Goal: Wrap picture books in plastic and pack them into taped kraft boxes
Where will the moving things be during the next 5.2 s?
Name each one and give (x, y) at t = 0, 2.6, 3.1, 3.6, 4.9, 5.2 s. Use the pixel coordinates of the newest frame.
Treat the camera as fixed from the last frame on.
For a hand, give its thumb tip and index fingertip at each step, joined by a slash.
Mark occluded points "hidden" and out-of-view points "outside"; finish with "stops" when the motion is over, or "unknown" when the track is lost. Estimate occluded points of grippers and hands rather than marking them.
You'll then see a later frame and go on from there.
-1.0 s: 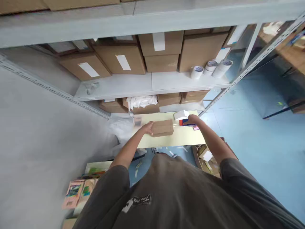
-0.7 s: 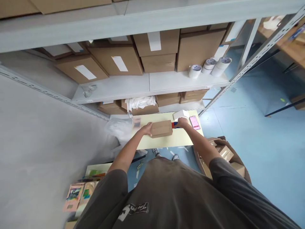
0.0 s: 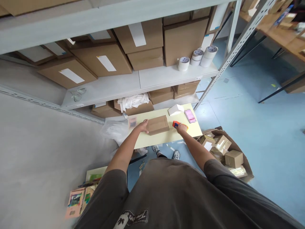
left hand: (148, 134)/(149, 120) (154, 132)/(151, 127) (147, 122)/(146, 125) (143, 123)/(141, 122) (152, 133)/(157, 128) (154, 131)/(156, 128)

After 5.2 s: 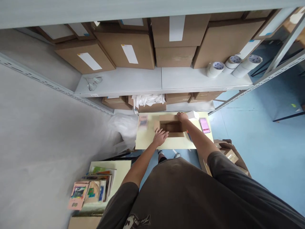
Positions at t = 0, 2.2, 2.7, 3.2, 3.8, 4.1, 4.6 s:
plastic-wrapped pink picture book: (143, 122) (142, 122) (136, 124) (155, 122) (173, 124) (172, 129) (172, 129)
left hand: (168, 136)/(169, 132) (138, 126)/(139, 125) (134, 127)/(134, 126) (151, 124)/(149, 119) (172, 127)/(170, 129) (157, 128)/(155, 124) (165, 131)/(160, 123)
right hand: (177, 115)/(177, 114) (144, 130)/(144, 125) (137, 126)/(139, 121) (159, 124)/(159, 120) (179, 122)/(175, 116) (183, 122)/(182, 115) (185, 130)/(185, 124)

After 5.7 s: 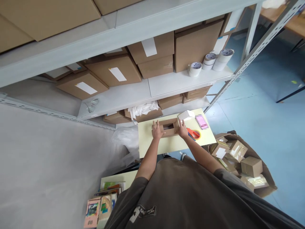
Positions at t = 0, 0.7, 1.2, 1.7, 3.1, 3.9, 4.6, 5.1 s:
small kraft box: (169, 127) (169, 130) (170, 130) (171, 131) (169, 135) stops
orange and blue tape dispenser: (193, 134) (193, 134) (190, 132) (191, 133) (175, 131) (178, 128) (175, 130) (173, 130)
left hand: (166, 133)/(158, 121) (167, 135)/(162, 128) (166, 135)/(162, 128) (167, 135)/(163, 128) (166, 129)/(168, 130) (153, 131)/(154, 132) (161, 132)/(161, 133) (159, 132)/(161, 133)
right hand: (176, 131)/(179, 120) (176, 132)/(175, 126) (191, 132)/(192, 127) (190, 136)/(191, 134) (174, 134)/(176, 132) (175, 132)/(181, 130) (172, 132)/(177, 130) (169, 130)/(176, 128)

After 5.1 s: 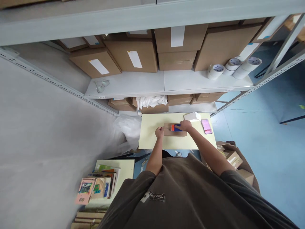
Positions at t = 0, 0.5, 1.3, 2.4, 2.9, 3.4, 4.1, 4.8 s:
small kraft box: (174, 130) (176, 130) (171, 127) (177, 131) (181, 130) (167, 129) (174, 131) (174, 130)
orange and blue tape dispenser: (178, 128) (182, 129) (191, 128) (182, 128) (205, 130) (173, 127) (174, 128) (198, 132)
left hand: (163, 127)/(164, 129) (166, 125)/(168, 127) (160, 124)/(163, 126) (171, 125)/(173, 127) (174, 125)/(175, 128) (156, 124)/(158, 125) (166, 125)/(167, 127) (166, 125)/(166, 126)
right hand: (174, 127)/(181, 127) (179, 127)/(185, 127) (188, 126)/(195, 128) (180, 126)/(186, 126) (204, 129)/(210, 131) (173, 126)/(178, 126) (172, 130)/(177, 127) (196, 131)/(201, 132)

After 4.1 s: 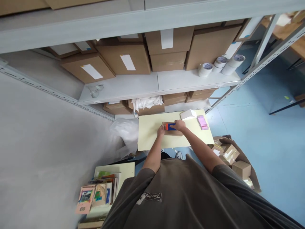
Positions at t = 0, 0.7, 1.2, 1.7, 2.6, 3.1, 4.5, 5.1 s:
small kraft box: (172, 130) (171, 129) (164, 126) (168, 128) (173, 128) (172, 127) (169, 122) (168, 122)
orange and blue tape dispenser: (171, 127) (194, 129) (174, 124) (169, 124) (191, 127) (190, 129) (192, 133) (192, 133)
left hand: (163, 125)/(164, 126) (163, 125)/(164, 126) (156, 122)/(157, 122) (161, 122)/(162, 123) (167, 123)/(168, 125) (166, 123)/(167, 125) unknown
right hand: (170, 128)/(174, 126) (193, 128)/(198, 128) (175, 123)/(179, 123) (168, 122)/(172, 120) (189, 126)/(194, 126) (192, 130)/(194, 131) (175, 135)/(174, 128) (186, 121)/(188, 115)

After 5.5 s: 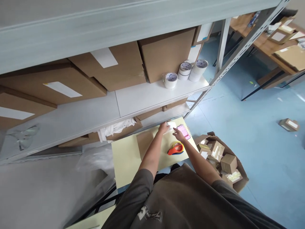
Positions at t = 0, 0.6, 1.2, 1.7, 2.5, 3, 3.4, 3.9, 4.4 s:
folded strip of white labels: (171, 126) (166, 130) (166, 132) (165, 136) (164, 137) stops
white shipping label: hidden hidden (171, 122) (175, 131) (177, 132) (142, 151) (119, 154) (133, 154) (155, 163)
left hand: (170, 126)/(168, 124) (165, 130)/(164, 131) (167, 132)/(166, 129) (169, 139)/(166, 138) (169, 133)/(166, 130) (141, 157)/(142, 153) (121, 162)/(126, 154) (136, 159)/(132, 151) (148, 167)/(152, 160)
right hand: (171, 134)/(172, 128) (173, 127)/(173, 128) (170, 131)/(173, 125) (175, 134)/(175, 128) (180, 134)/(181, 131) (147, 149)/(147, 142) (130, 164)/(132, 162) (139, 168)/(141, 167) (158, 169)/(159, 167)

